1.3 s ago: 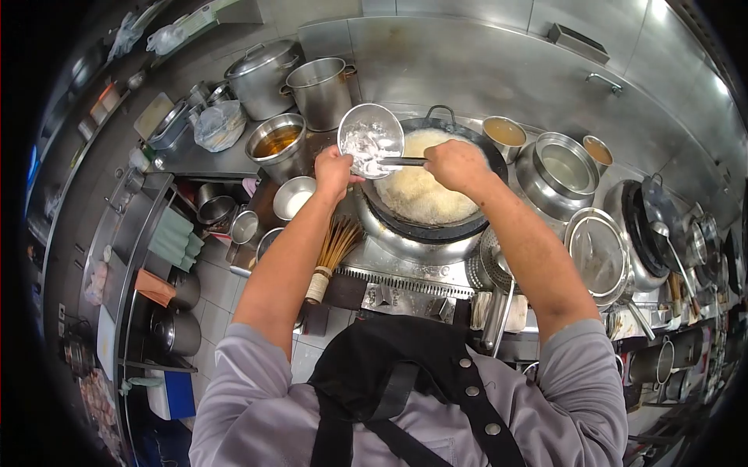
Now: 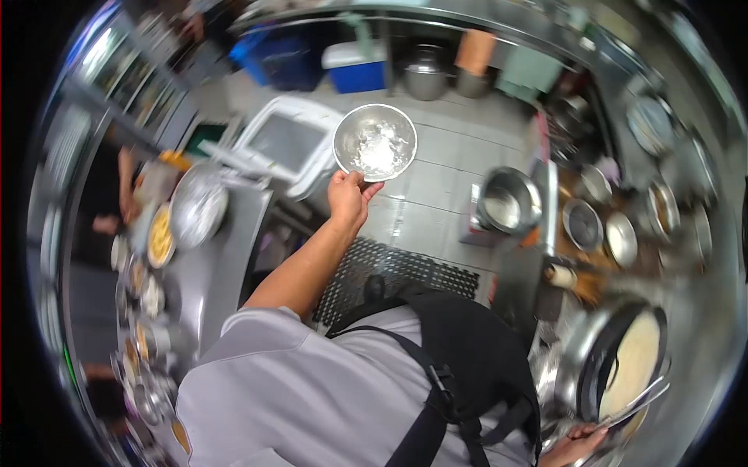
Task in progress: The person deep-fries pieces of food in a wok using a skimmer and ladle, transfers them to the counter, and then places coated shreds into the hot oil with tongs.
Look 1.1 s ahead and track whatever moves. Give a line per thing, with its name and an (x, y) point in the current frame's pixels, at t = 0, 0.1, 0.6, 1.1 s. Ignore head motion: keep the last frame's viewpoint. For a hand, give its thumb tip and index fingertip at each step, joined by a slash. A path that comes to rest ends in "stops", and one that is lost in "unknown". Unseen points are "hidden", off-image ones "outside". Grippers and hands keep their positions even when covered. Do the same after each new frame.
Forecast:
small floury steel bowl: (375, 142) (292, 148) (156, 228) (208, 185)
metal tongs: (629, 407) (598, 354) (484, 200) (521, 265)
left hand: (363, 171)/(357, 171) (299, 176)/(294, 178) (174, 257)/(173, 253) (335, 141)/(337, 136)
right hand: (602, 425)/(602, 414) (590, 374)/(582, 358) (485, 223)/(479, 217) (503, 287)/(511, 289)

